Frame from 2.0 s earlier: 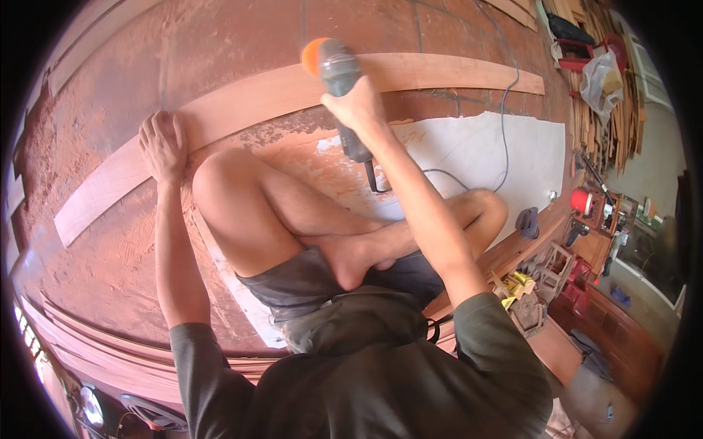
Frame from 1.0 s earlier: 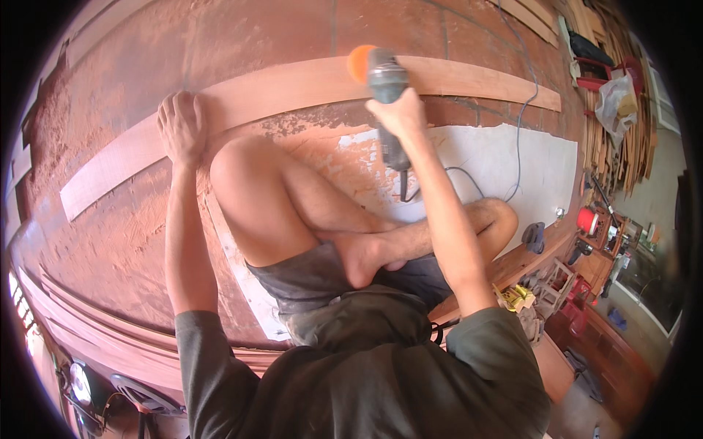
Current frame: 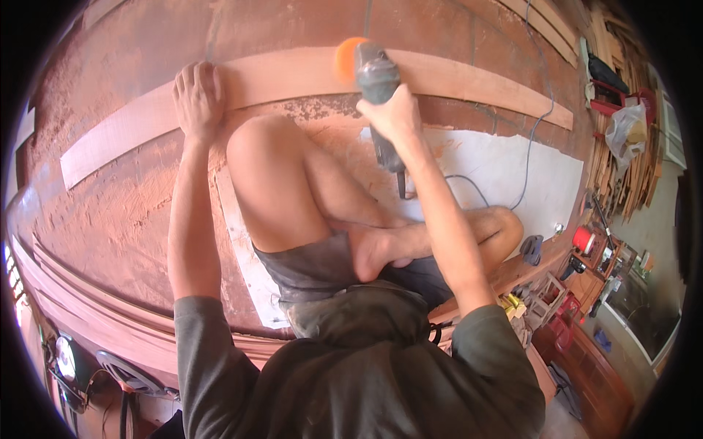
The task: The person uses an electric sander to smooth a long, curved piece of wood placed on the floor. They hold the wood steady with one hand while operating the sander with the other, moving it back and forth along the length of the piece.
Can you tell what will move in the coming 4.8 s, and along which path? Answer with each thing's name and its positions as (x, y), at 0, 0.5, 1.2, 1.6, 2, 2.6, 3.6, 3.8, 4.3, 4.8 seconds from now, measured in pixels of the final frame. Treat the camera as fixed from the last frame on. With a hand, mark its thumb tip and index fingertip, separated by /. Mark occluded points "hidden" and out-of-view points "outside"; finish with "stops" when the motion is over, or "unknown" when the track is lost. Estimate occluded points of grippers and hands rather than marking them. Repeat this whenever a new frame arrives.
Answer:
electric sander with orange disc: (380, 94) (386, 94) (394, 111) (399, 113) (429, 108) (411, 109) (458, 120) (429, 110) (450, 112) (422, 106)
long thin wooden plank: (313, 70) (311, 70) (319, 69) (323, 69) (341, 69) (331, 67) (355, 64) (352, 63) (347, 62) (342, 63)
right hand: (363, 103)/(387, 94) (368, 104)/(394, 97) (377, 116)/(404, 107) (382, 121)/(403, 113) (413, 110)/(428, 111) (397, 120)/(417, 115) (445, 121)/(458, 125) (417, 117)/(438, 115) (437, 115)/(457, 116) (413, 119)/(433, 115)

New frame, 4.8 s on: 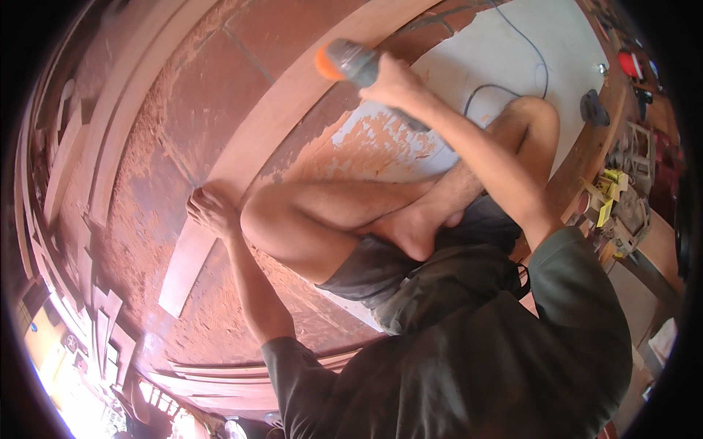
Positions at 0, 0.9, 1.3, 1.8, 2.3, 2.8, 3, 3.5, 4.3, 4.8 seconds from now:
electric sander with orange disc: (366, 74) (399, 65) (444, 50) (445, 50) (429, 33) (423, 19) (421, 20) (437, 23) (394, 31) (408, 32)
long thin wooden plank: (288, 97) (284, 106) (294, 91) (335, 59) (341, 58) (348, 54) (345, 55) (342, 57) (356, 48) (349, 53)
left hand: (206, 190)/(199, 189) (237, 209)/(201, 185) (236, 202)/(207, 179) (314, 108)/(286, 82) (190, 220)/(174, 229) (200, 219)/(185, 209) (200, 217)/(185, 207) stops
right hand: (367, 92)/(385, 70) (385, 72)/(389, 66) (434, 44)/(431, 50) (435, 47)/(433, 52) (414, 36)/(421, 31) (407, 27)/(425, 17) (408, 30)/(426, 20) (425, 31)/(437, 25) (382, 45)/(394, 27) (390, 46)/(402, 31)

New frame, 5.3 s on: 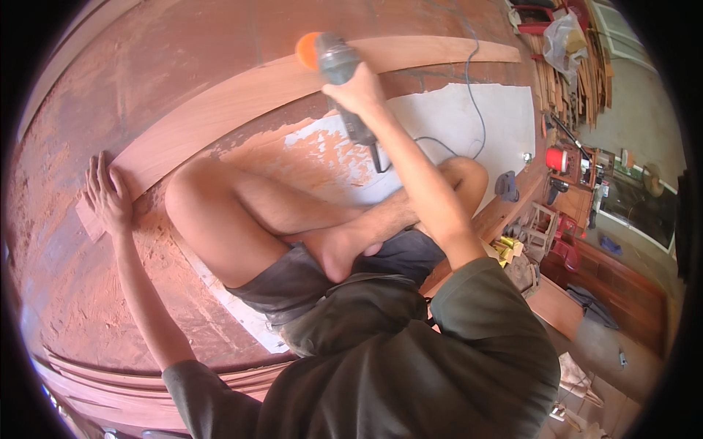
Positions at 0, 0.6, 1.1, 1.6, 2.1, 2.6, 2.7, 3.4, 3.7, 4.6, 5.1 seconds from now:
electric sander with orange disc: (343, 79) (306, 85) (322, 78) (349, 70) (372, 71) (353, 74) (384, 76) (331, 96) (296, 104) (326, 100) (370, 97)
right hand: (328, 89)/(348, 73) (293, 99)/(318, 75) (305, 92)/(328, 74) (335, 81)/(355, 69) (355, 73)/(370, 68) (340, 86)/(358, 73) (367, 80)/(383, 74) (321, 110)/(345, 88) (293, 124)/(315, 100) (321, 123)/(341, 101) (358, 107)/(381, 95)

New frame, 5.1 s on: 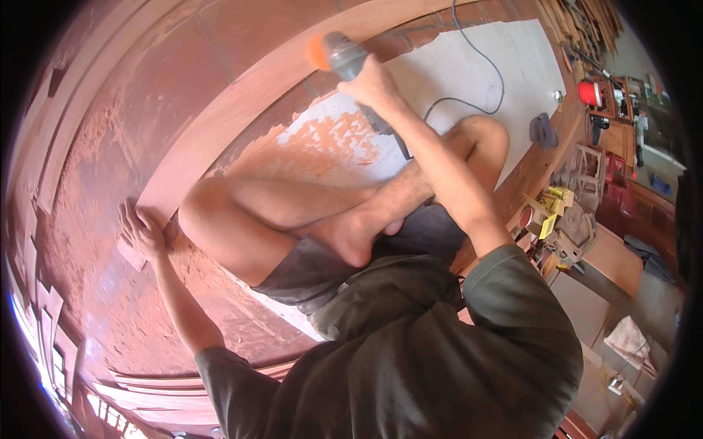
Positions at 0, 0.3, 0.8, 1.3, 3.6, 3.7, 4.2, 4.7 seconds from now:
electric sander with orange disc: (354, 72) (376, 63) (361, 73) (363, 68) (274, 113) (270, 117) (285, 98) (311, 81)
left hand: (139, 209)/(125, 199) (139, 208)/(125, 199) (138, 210)/(125, 201) (139, 210)/(125, 201) (126, 232)/(116, 258) (126, 232)/(116, 259) (127, 225)/(116, 257) (117, 232)/(121, 242)
right hand: (344, 86)/(366, 67) (366, 75)/(386, 58) (352, 87)/(370, 70) (353, 79)/(377, 58) (285, 132)/(298, 104) (281, 135)/(294, 108) (289, 122)/(303, 94) (300, 97)/(314, 80)

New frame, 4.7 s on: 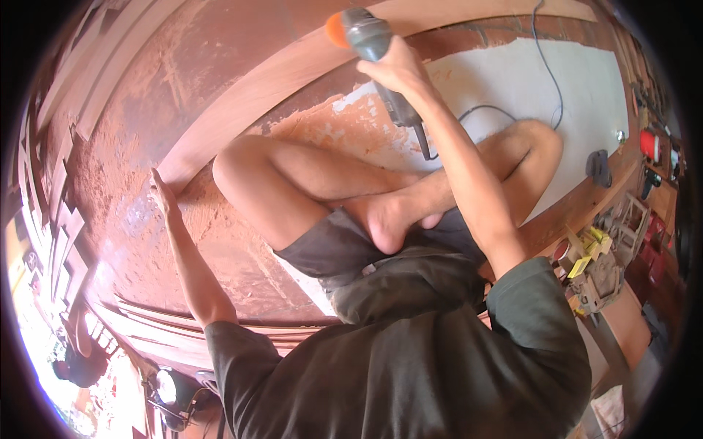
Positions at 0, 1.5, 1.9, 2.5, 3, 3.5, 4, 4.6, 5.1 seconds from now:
electric sander with orange disc: (377, 55) (404, 28) (345, 46) (350, 52) (345, 55) (336, 50) (344, 50) (370, 51) (381, 52)
long thin wooden plank: (365, 25) (366, 31) (366, 31) (365, 31) (365, 30) (368, 29) (371, 27) (372, 26) (379, 22)
left hand: (153, 168)/(155, 178) (249, 134)/(192, 135) unknown
right hand: (362, 69)/(380, 56) (384, 36)/(405, 28) (335, 61)/(361, 37) (336, 65)/(363, 39) (334, 65)/(356, 39) (327, 63)/(347, 41) (333, 67)/(354, 43) (357, 64)/(382, 41) (366, 66)/(393, 44)

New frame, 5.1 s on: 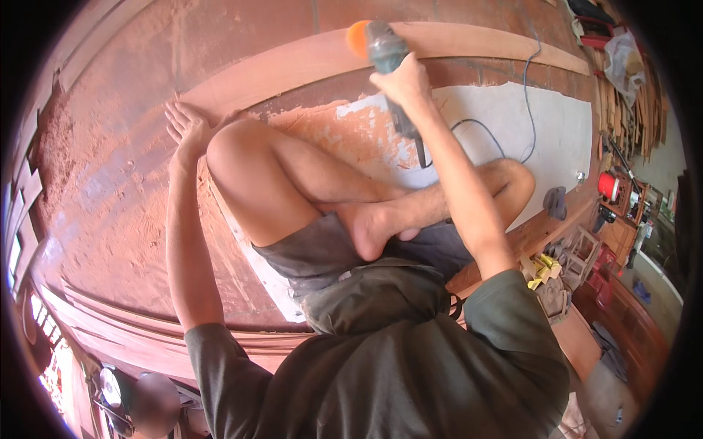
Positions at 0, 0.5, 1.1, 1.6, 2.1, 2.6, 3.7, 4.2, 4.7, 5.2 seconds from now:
electric sander with orange disc: (391, 69) (398, 79) (422, 77) (402, 84) (406, 82) (392, 79) (360, 74) (341, 66) (319, 71) (349, 66)
long thin wooden plank: (393, 41) (390, 41) (393, 42) (387, 41) (380, 43) hidden (376, 44) (377, 43) (381, 44) (375, 44)
right hand: (375, 79)/(402, 64) (388, 84)/(416, 69) (402, 81)/(432, 71) (389, 88)/(420, 74) (390, 88)/(422, 74) (373, 89)/(405, 71) (348, 86)/(377, 64) (329, 81)/(358, 59) (315, 84)/(339, 60) (339, 80)/(364, 55)

